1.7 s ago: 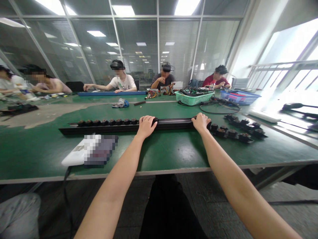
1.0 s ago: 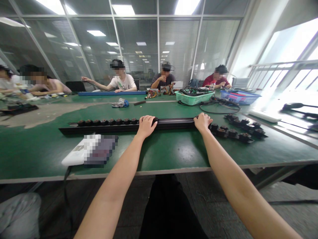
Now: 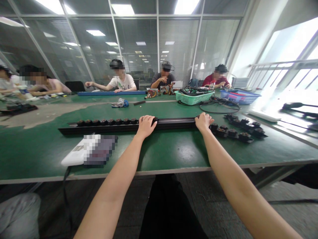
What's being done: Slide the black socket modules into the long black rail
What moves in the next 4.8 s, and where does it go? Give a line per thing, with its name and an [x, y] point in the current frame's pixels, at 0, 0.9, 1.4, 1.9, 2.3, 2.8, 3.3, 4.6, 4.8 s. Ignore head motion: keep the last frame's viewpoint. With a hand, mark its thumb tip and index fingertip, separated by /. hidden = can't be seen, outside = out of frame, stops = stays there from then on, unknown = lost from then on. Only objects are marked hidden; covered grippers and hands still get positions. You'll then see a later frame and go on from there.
black socket module: [201, 120] [202, 120] [204, 121] [205, 121] [208, 121] [209, 121] [210, 121] [212, 120] [213, 120]
right hand: [198, 118]/[201, 117] [200, 118]/[202, 117] [201, 118]/[203, 117] [202, 118]/[204, 117] [205, 118]/[207, 117] stops

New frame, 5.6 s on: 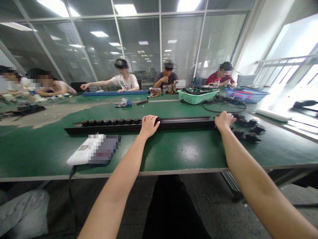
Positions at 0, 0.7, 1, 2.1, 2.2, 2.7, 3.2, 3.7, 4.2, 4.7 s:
left hand: [158, 122]/[159, 118] [157, 120]/[158, 118] [155, 118]/[157, 117] [152, 120]/[155, 119] stops
right hand: [218, 117]/[222, 116] [209, 112]/[210, 111] [163, 118]/[165, 117] [157, 120]/[160, 121] stops

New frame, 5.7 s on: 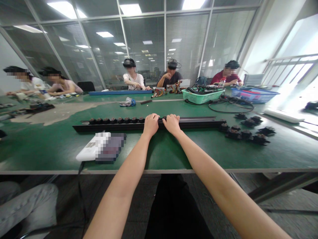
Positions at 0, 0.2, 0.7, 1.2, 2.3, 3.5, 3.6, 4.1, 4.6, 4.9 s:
black socket module: [164, 120] [165, 120] [166, 120] [168, 120] [170, 120] [172, 120] stops

